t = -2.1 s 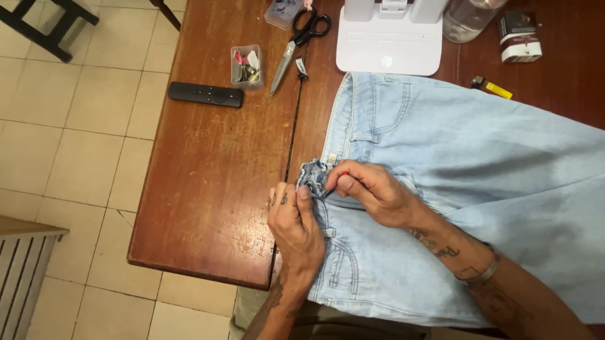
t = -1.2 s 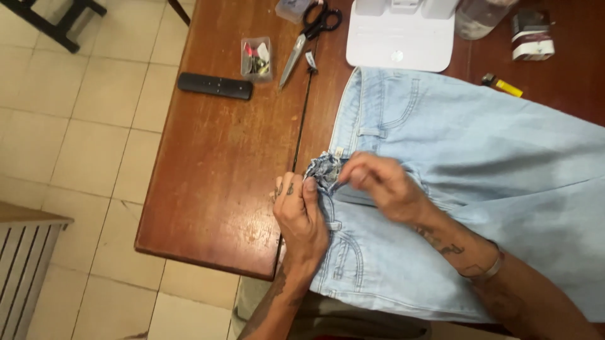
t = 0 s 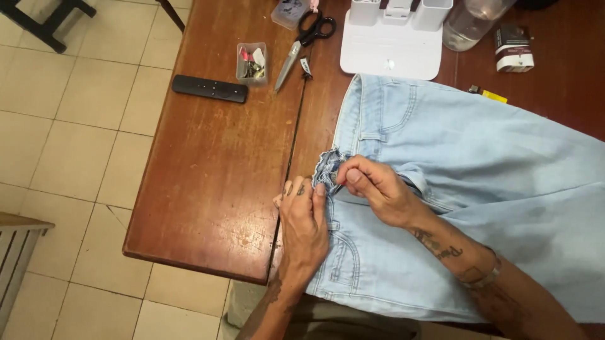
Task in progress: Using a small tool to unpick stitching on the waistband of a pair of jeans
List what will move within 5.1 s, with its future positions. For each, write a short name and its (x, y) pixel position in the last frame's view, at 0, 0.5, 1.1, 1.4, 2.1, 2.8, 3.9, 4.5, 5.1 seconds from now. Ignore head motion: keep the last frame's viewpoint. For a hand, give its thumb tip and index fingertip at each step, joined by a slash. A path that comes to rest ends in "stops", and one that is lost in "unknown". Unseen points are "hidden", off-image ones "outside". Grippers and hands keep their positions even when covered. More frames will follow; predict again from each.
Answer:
light blue jeans: (456, 201) (456, 201) (454, 199) (455, 200) (451, 199) (465, 210) (456, 200) (459, 200) (462, 210)
red-handled seam ripper: (346, 177) (343, 182) (345, 181) (339, 187) (349, 173) (356, 175) (340, 196) (351, 187) (357, 164)
left hand: (319, 183)/(319, 205) (318, 183)/(318, 206) (301, 185)/(312, 206) (303, 185)/(310, 205) (300, 180)/(302, 201) (329, 200)/(323, 210) (313, 203)/(315, 224) (305, 201)/(308, 224) (336, 230)/(331, 224)
right hand: (351, 171)/(340, 182) (345, 176)/(337, 189) (349, 173)/(340, 188) (342, 181)/(334, 195) (361, 161)/(344, 173) (356, 175)/(343, 181) (343, 193)/(333, 206) (354, 176)/(339, 194) (364, 156)/(351, 161)

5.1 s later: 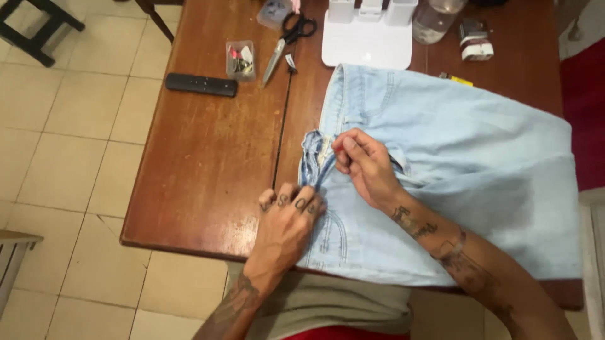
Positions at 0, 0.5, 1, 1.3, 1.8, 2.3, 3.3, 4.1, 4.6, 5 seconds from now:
light blue jeans: (437, 179) (436, 186) (427, 177) (424, 172) (426, 173) (423, 170) (425, 172) (424, 172) (429, 176) (429, 175)
red-handled seam ripper: (340, 146) (348, 148) (334, 192) (337, 188) (335, 189) (331, 190) (334, 191) (327, 201) (344, 180) (341, 193)
left hand: (324, 208)/(320, 204) (320, 214)/(309, 218) (309, 213)/(299, 222) (307, 204)/(300, 216) (305, 194)/(299, 207) (307, 195)/(298, 207) (303, 189)/(299, 205) (303, 188)/(299, 206) (321, 213)/(311, 202) (314, 205)/(297, 222)
right hand: (347, 138)/(335, 145) (341, 153)/(335, 149) (327, 189)/(322, 200) (330, 187)/(326, 199) (328, 188)/(323, 196) (326, 188)/(321, 197) (328, 187)/(322, 195) (319, 201)/(314, 206) (347, 169)/(337, 181) (338, 183)/(330, 196)

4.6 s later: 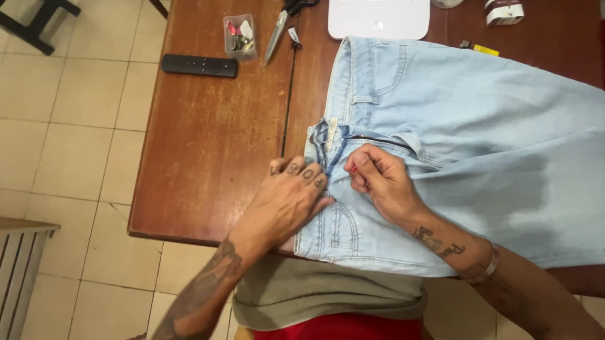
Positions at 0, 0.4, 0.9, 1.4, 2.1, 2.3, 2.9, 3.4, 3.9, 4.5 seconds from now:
red-handled seam ripper: (354, 165) (352, 180) (348, 180) (347, 183) (346, 181) (346, 182) (346, 186) (339, 194) (355, 175) (370, 182)
left hand: (331, 201)/(320, 190) (323, 194)/(306, 212) (321, 186)/(303, 208) (322, 183)/(302, 207) (320, 184)/(300, 207) (320, 182)/(300, 205) (320, 183)/(298, 205) (321, 184)/(300, 205) (330, 199)/(310, 206) (325, 199)/(321, 196)
right hand: (358, 153)/(347, 167) (349, 169)/(340, 183) (347, 171)/(338, 185) (345, 176)/(337, 189) (345, 179)/(336, 190) (345, 176)/(336, 189) (343, 184)/(334, 195) (331, 195)/(324, 198) (358, 156)/(345, 174) (374, 178)/(361, 175)

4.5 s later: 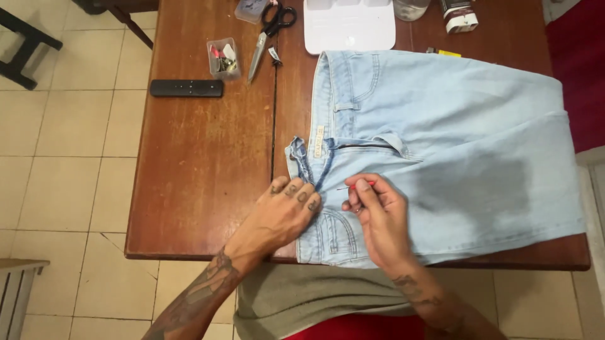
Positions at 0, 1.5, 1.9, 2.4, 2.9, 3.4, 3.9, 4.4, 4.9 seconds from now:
light blue jeans: (431, 161) (410, 151) (412, 152) stops
red-handled seam ripper: (357, 185) (338, 195) (336, 195) (340, 192) (340, 192) (335, 195) (331, 203) (338, 194) (336, 195)
left hand: (316, 206)/(313, 203) (310, 206)/(310, 215) (312, 207)/(311, 216) (312, 206)/(311, 216) (311, 205)/(311, 216) (312, 207)/(312, 215) (310, 206)/(306, 213) (305, 202)/(298, 213) (305, 203)/(297, 215)
right hand: (360, 181)/(348, 180) (339, 192)/(329, 201) (333, 196)/(324, 208) (340, 191)/(329, 200) (338, 191)/(329, 200) (332, 194)/(324, 204) (328, 202)/(320, 207) (335, 195)/(324, 198) (332, 195)/(322, 199)

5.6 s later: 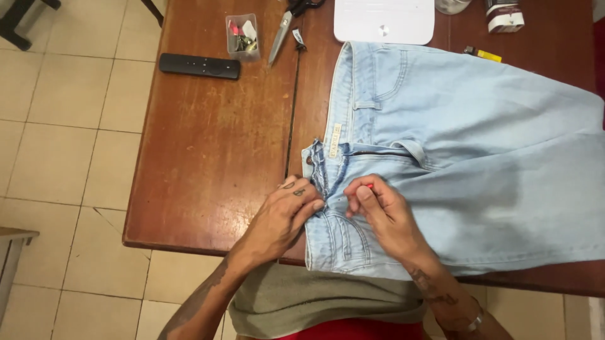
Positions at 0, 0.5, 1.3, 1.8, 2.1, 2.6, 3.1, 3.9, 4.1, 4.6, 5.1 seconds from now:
light blue jeans: (451, 162) (452, 163) (449, 160) (446, 158) (448, 159) (450, 162) (464, 142) (458, 137) stops
red-handled seam ripper: (362, 190) (363, 189) (358, 187) (353, 189) (352, 189) (351, 191) (364, 129) (356, 140) (356, 139) (346, 147) (355, 139)
left hand: (325, 201)/(315, 212) (335, 219)/(332, 210) (327, 208)/(325, 212) (326, 209)/(321, 213) (327, 210)/(321, 213) (327, 209)/(320, 213) (331, 161)/(327, 160) (329, 156)/(326, 158) stops
right hand: (362, 187)/(344, 190) (369, 183)/(355, 187) (353, 190)/(344, 191) (351, 192)/(341, 197) (351, 191)/(342, 198) (348, 194)/(341, 197) (362, 129)/(351, 134) (354, 141)/(345, 145) (354, 139)/(344, 145) (339, 148)/(331, 150) (351, 140)/(342, 144)

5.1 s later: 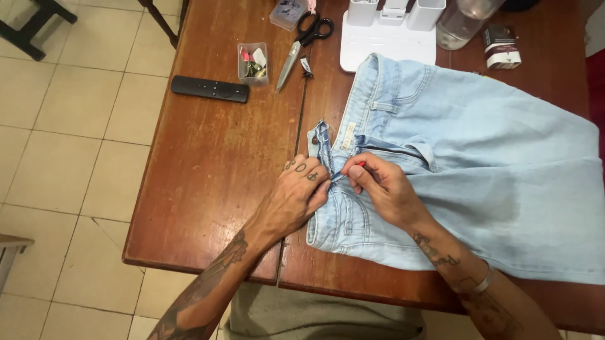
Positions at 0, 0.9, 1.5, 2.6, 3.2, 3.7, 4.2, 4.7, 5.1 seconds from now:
red-handled seam ripper: (357, 166) (357, 165) (348, 178) (355, 167) (362, 162) (360, 166) (354, 177) (354, 180) (348, 179)
left hand: (330, 182)/(325, 185) (330, 180)/(323, 185) (329, 186)/(323, 187) (330, 180)/(322, 185) (328, 180)/(321, 187) (331, 194)/(327, 192) (326, 192)/(323, 195) (326, 190)/(319, 195) (326, 191)/(318, 197)
right hand: (353, 168)/(344, 171) (353, 166)/(343, 171) (341, 179)/(335, 184) (351, 169)/(341, 175) (357, 161)/(345, 170) (358, 168)/(346, 169) (349, 180)/(340, 179) (347, 186)/(339, 182) (350, 177)/(340, 182)

